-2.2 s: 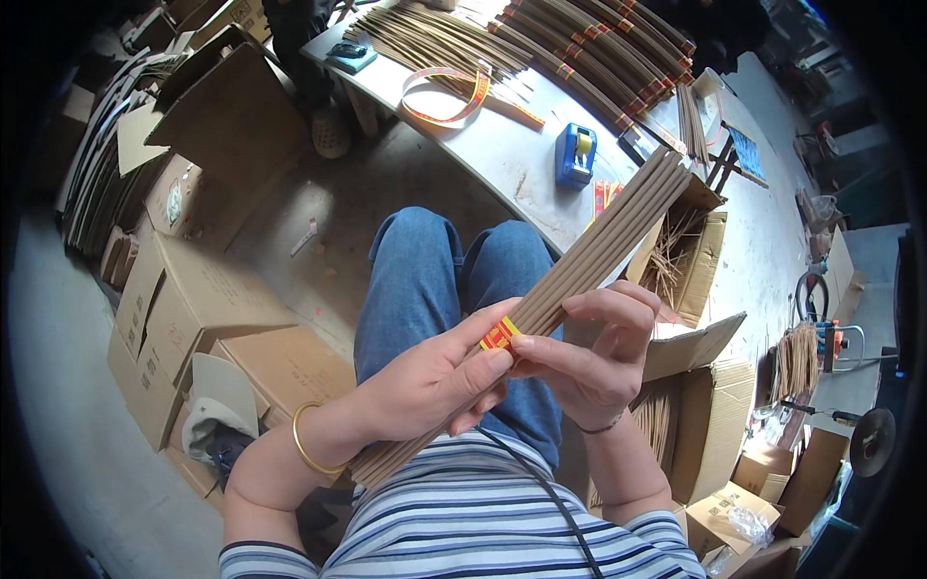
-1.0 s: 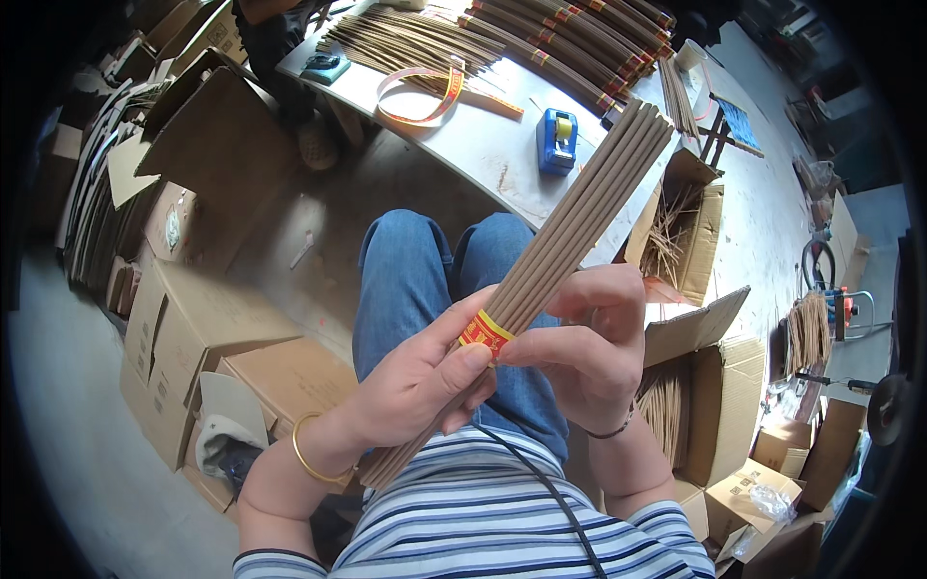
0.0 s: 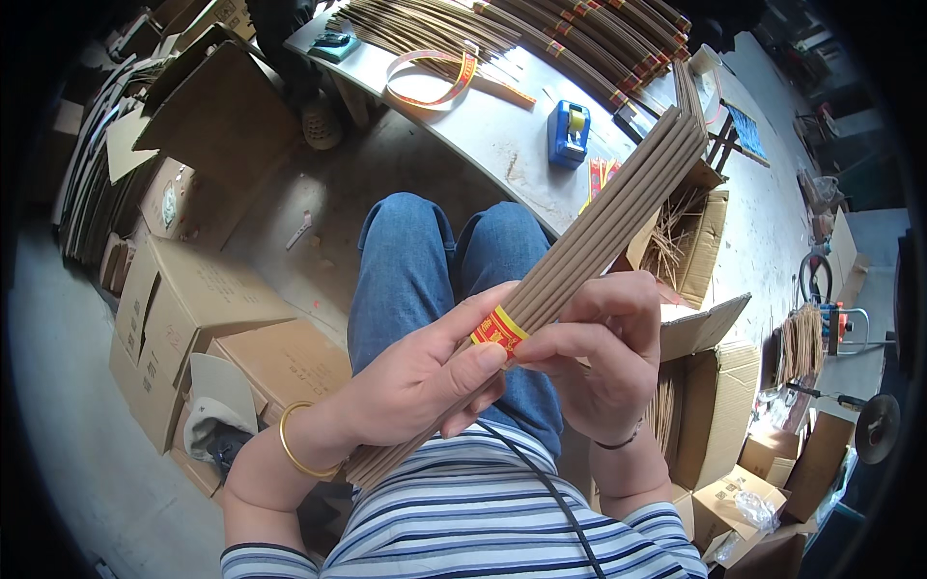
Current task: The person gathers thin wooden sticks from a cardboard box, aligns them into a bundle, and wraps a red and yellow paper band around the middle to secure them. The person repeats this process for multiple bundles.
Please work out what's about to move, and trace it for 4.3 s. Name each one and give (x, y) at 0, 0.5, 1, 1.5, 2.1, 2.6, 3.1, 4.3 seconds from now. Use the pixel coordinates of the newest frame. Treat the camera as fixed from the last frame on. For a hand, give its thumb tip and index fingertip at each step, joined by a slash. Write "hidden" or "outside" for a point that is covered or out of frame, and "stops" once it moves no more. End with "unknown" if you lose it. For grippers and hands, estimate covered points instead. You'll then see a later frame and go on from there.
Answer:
bundle of thin wooden sticks: (536, 298) (536, 301) (536, 301) (539, 282) (537, 276) (520, 156) (532, 42) (543, 61)
red and yellow paper band: (498, 334) (500, 335) (498, 333) (499, 325) (497, 320) (511, 256) (521, 145) (530, 209)
left hand: (493, 343)/(521, 288) (493, 342)/(522, 289) (494, 343)/(517, 289) (495, 337)/(515, 273) (478, 310)/(518, 312) (590, 0)/(576, 22) outside outside
right hand: (516, 362)/(527, 348) (524, 364)/(535, 348) (511, 353)/(529, 345) (513, 335)/(611, 240) (567, 272)/(517, 214) (463, 245)/(481, 237) (480, 125)/(497, 129) (493, 234)/(506, 236)

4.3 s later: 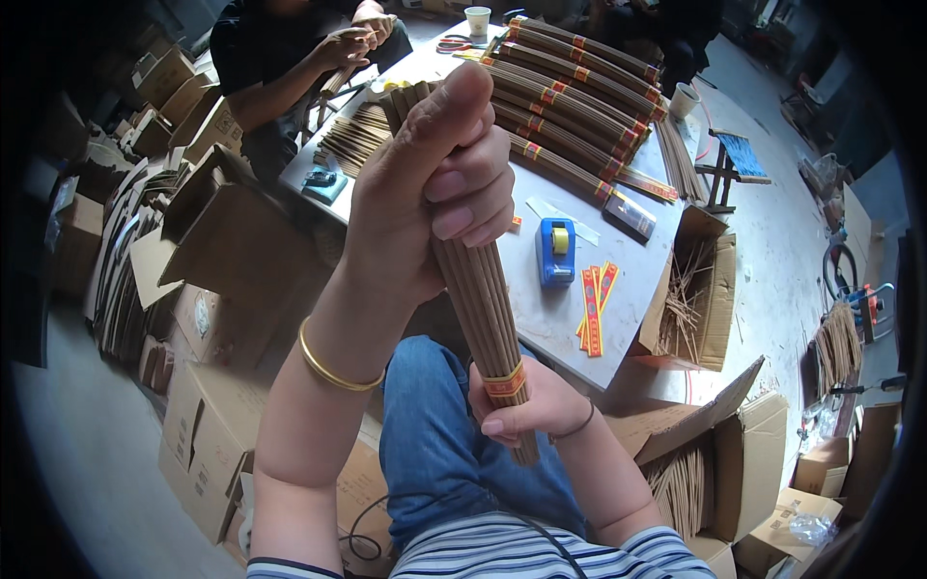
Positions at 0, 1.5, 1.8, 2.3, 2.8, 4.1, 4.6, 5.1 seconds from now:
bundle of thin wooden sticks: (474, 289) (387, 408) (396, 416) (422, 431) (430, 475) (447, 515) (447, 538) (449, 557)
red and yellow paper band: (592, 310) (585, 298) (589, 308) (484, 445) (473, 496) (448, 526) (450, 545) (455, 563)
left hand: (437, 64)/(462, 141) (429, 408)/(415, 399) (436, 424)/(424, 410) (459, 440)/(451, 420) (478, 471)/(455, 446) (420, 501)/(458, 497) (432, 504)/(479, 527) (450, 522)/(471, 564)
right hand: (471, 418)/(486, 410) (583, 320)/(602, 321) (590, 324)/(598, 329) (500, 450)/(512, 436) (471, 509)/(502, 505) (475, 532)/(502, 520) (469, 558)/(504, 536) outside/(502, 544)

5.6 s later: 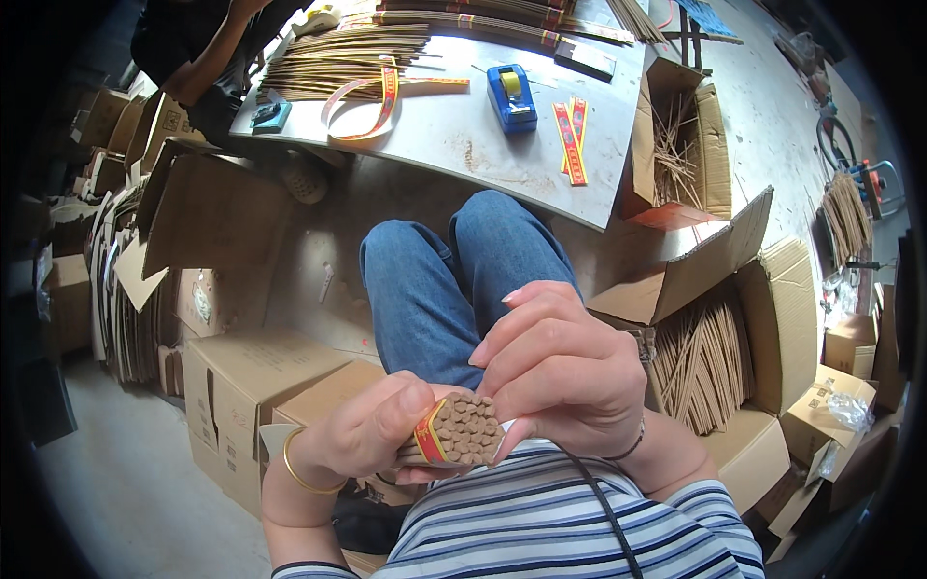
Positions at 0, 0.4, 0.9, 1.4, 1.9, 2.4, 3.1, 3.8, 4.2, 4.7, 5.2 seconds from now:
bundle of thin wooden sticks: (439, 437) (448, 441) (450, 474) (406, 399) (389, 411) (378, 407) (386, 411) stops
red and yellow paper band: hidden hidden hidden (341, 400) (328, 416) (317, 414) (322, 413) stops
red and yellow paper band: (432, 434) (441, 440) (498, 453) (488, 387) (522, 417) (508, 361) (532, 418) (528, 418) (531, 418) (511, 404) (515, 414)
left hand: (421, 381)/(477, 455) (431, 389)/(505, 449) (493, 444)/(526, 485) (508, 397)/(510, 375) (501, 413)/(498, 377) (495, 402)/(484, 376) (490, 418)/(510, 371) (493, 415)/(510, 369) (493, 411)/(510, 376) (497, 393)/(514, 364) (499, 400)/(519, 368)
right hand: (489, 456)/(503, 417) (500, 466)/(509, 416) (525, 482)/(469, 297) (534, 433)/(509, 353) (521, 413)/(508, 385) (512, 365)/(500, 360) (527, 420)/(505, 405) (523, 426)/(502, 415) (530, 425)/(510, 421) (523, 424)/(499, 420) (524, 434)/(506, 432)

